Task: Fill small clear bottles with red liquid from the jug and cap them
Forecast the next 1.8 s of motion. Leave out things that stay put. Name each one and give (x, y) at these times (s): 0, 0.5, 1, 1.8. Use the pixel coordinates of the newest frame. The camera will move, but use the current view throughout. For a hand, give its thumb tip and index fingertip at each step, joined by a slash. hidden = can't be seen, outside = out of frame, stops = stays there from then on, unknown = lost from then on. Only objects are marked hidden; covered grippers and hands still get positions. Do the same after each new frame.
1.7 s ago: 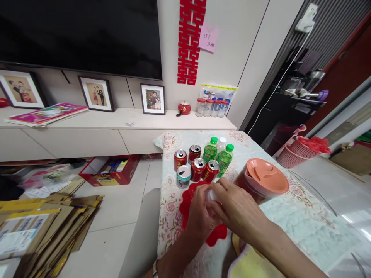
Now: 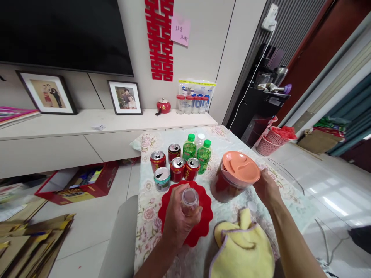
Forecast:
clear jug with orange lid: (235, 177) (231, 178) (226, 184) (203, 204)
right hand: (260, 166)/(250, 166) (259, 164)/(252, 169) (268, 175)/(269, 189) (258, 183)/(263, 193)

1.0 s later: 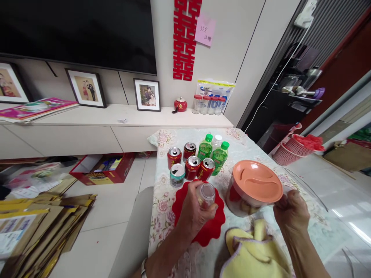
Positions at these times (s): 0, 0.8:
clear jug with orange lid: (252, 190) (240, 206)
right hand: (293, 187)/(292, 203) (283, 194)/(287, 205)

